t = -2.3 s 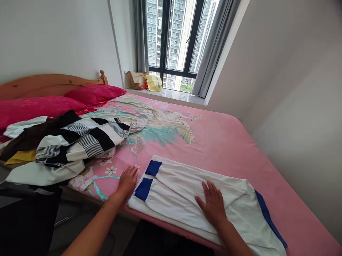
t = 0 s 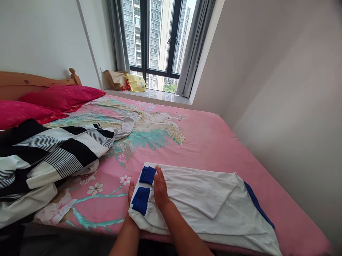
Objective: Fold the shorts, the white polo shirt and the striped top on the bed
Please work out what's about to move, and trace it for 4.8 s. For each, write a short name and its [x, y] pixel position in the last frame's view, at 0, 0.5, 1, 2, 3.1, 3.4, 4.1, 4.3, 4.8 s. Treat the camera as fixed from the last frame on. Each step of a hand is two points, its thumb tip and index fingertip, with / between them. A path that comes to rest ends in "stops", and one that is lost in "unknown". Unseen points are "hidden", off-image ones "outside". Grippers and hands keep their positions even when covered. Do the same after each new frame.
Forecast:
white polo shirt with blue collar: [202, 205] [218, 205] [218, 206] [212, 199] [219, 207] [218, 207] stops
left hand: [135, 182]/[152, 176] [188, 183]/[185, 175] [180, 195]/[179, 182] [179, 197]/[179, 183] [169, 239]/[176, 220] [168, 238]/[175, 219] [175, 239]/[176, 219] [172, 237]/[179, 218] [171, 236]/[183, 224]
right hand: [156, 175]/[156, 167] [197, 184]/[179, 173] [192, 180]/[179, 178] [169, 183]/[172, 172] [192, 239]/[190, 236] [187, 242]/[188, 230] [191, 239]/[188, 219] [192, 237]/[188, 228] [200, 228]/[195, 224]

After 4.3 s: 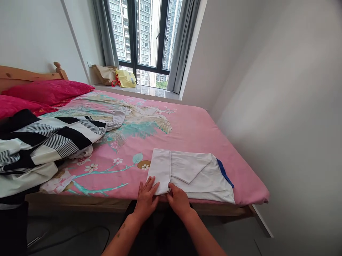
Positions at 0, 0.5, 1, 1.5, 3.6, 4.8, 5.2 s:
white polo shirt with blue collar: [190, 174] [190, 175] [191, 174] [191, 174] [213, 171] [215, 169] [219, 165]
left hand: [155, 195]/[160, 182] [154, 195]/[163, 186] [156, 196]/[163, 186] [158, 191]/[161, 180] [216, 166]/[214, 159] [217, 161]/[215, 159] [218, 185]/[226, 173]
right hand: [169, 193]/[167, 189] [175, 187]/[172, 185] [168, 181]/[168, 175] [169, 167]/[168, 162] unknown

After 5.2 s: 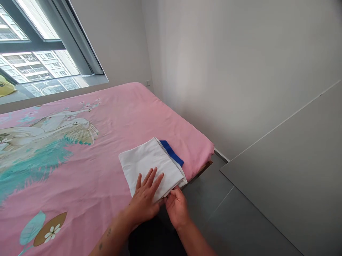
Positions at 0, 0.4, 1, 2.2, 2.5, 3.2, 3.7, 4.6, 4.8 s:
white polo shirt with blue collar: [153, 168] [152, 168] [151, 171] [149, 179] [151, 175] [151, 178] [157, 171] [117, 182] [116, 184]
left hand: [160, 195]/[163, 173] [150, 195]/[161, 180] [154, 197]/[161, 183] [135, 199]/[133, 185] [144, 202]/[136, 187] [123, 189]/[123, 177] [137, 171]/[142, 161] [127, 212]/[128, 190] [98, 217]/[93, 205]
right hand: [170, 189]/[169, 175] [162, 188]/[161, 181] [156, 209]/[157, 222] [138, 163]/[142, 152] [118, 176]/[119, 164] [139, 172]/[136, 164] [143, 165]/[139, 159] [157, 177]/[153, 173] [152, 175]/[156, 170]

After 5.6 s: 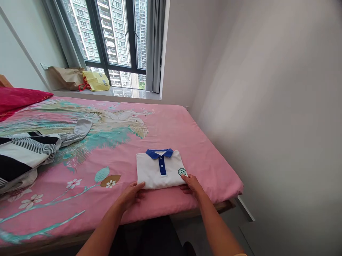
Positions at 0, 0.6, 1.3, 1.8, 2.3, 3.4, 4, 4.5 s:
white polo shirt with blue collar: [161, 169] [159, 185] stops
left hand: [147, 182]/[145, 183] [134, 195]/[136, 191] [152, 200]/[153, 186] [151, 200]/[153, 186] [137, 195]/[134, 187] [135, 198]/[130, 205] [137, 197]/[133, 203] [138, 171]/[134, 177]
right hand: [181, 174]/[182, 176] [185, 190]/[184, 188] [181, 171]/[181, 168] [180, 159]/[181, 161] [186, 188]/[187, 193] [186, 193]/[186, 200] [187, 195]/[188, 204] [181, 165]/[181, 170]

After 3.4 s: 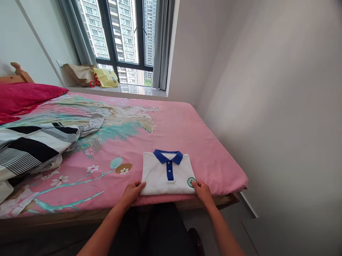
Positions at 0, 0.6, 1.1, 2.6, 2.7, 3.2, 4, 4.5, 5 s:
white polo shirt with blue collar: [168, 173] [169, 173] [169, 172] [169, 172] [168, 173] [168, 182] [168, 182] [168, 182] [171, 175]
left hand: [146, 182]/[142, 188] [148, 182]/[144, 188] [148, 160]/[144, 165] [163, 184]/[164, 172] [164, 187]/[166, 175] [144, 253]/[149, 236] outside/[150, 255] [146, 199]/[141, 191] [150, 185]/[148, 187]
right hand: [192, 181]/[192, 188] [193, 183]/[194, 191] [187, 157]/[188, 161] [169, 180]/[172, 169] [166, 184]/[167, 174] [162, 249]/[160, 232] [159, 246]/[155, 235] [183, 200]/[182, 197] [183, 187]/[181, 189]

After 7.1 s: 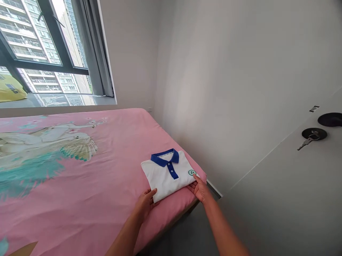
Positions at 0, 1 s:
left hand: [158, 188]/[157, 186] [166, 195]/[165, 193]
right hand: [192, 174]/[192, 173] [199, 174]/[199, 171]

